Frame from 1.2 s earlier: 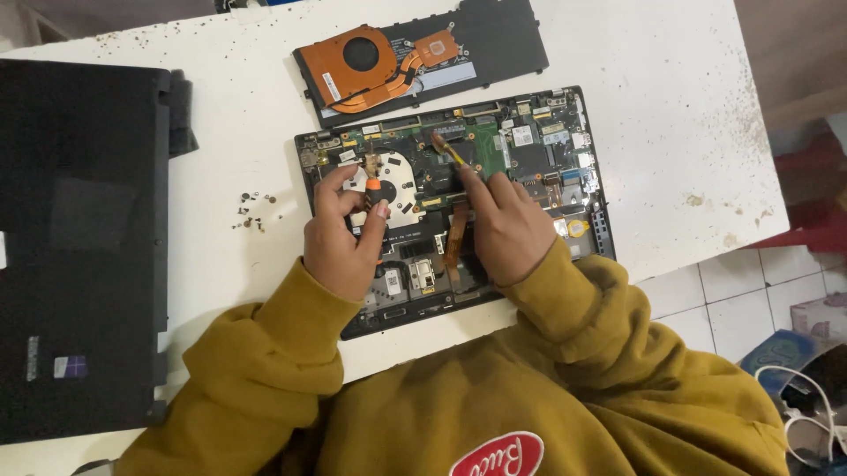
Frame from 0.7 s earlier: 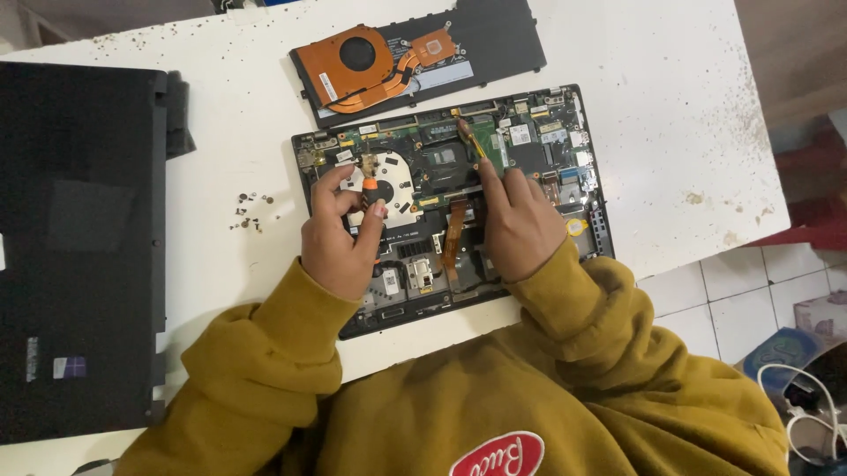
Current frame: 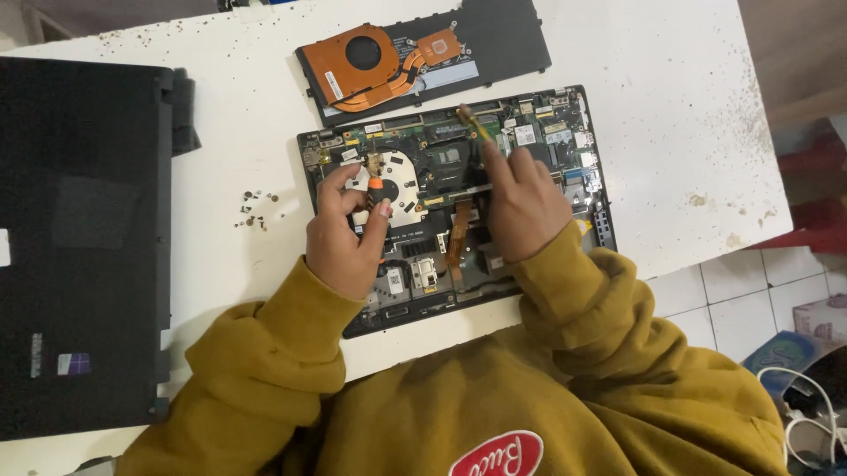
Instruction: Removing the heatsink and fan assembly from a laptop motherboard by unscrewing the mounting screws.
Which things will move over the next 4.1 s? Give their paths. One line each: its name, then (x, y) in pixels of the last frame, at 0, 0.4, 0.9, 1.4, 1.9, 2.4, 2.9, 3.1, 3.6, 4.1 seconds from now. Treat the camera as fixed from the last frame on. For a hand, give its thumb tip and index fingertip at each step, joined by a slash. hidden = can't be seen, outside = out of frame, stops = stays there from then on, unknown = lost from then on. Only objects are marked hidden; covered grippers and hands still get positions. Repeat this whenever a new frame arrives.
yellow toothbrush: (486, 140) (521, 130) (625, 130) (660, 98) stops
orange and black screwdriver: (376, 193) (374, 195) (381, 210) (485, 241) (623, 143) (584, 146) (581, 145) (581, 144) (582, 143) (573, 143)
left hand: (380, 205)/(356, 169) (379, 204)/(355, 169) (384, 204)/(363, 160) (474, 228)/(489, 198) (482, 193)/(497, 161) (463, 213)/(483, 184) (464, 212)/(484, 183) (464, 213)/(483, 184) (463, 215)/(484, 184) (478, 202)/(486, 174)
right hand: (500, 175)/(487, 145) (540, 175)/(526, 140) (622, 151)/(624, 125) (503, 268)/(490, 246) (630, 140)/(655, 117) (586, 141)/(625, 104) (586, 140)/(620, 102) (586, 138)/(622, 99) (590, 133)/(625, 98) (566, 141)/(571, 116)

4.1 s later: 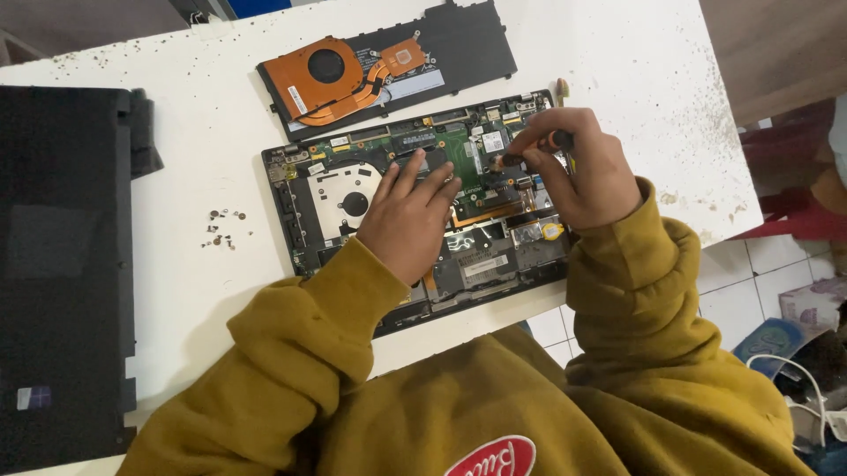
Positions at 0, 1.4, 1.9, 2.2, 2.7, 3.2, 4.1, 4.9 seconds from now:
orange and black screwdriver: (532, 151) (513, 145) (512, 140) (512, 144) (519, 147) (526, 145) (521, 142) (513, 140)
left hand: (448, 210)/(456, 182) (516, 165)/(515, 148) (511, 165)/(507, 151) (516, 166)/(511, 146) (521, 166)/(525, 148) (518, 164)/(516, 151) (517, 165)/(502, 158) (516, 156)/(508, 148)
right hand: (526, 148)/(528, 124) (520, 137)/(508, 102) (510, 144)/(507, 112) (518, 130)/(507, 99) (528, 142)/(507, 100) (515, 140)/(530, 101) (522, 145)/(526, 117) (512, 124)/(514, 106)

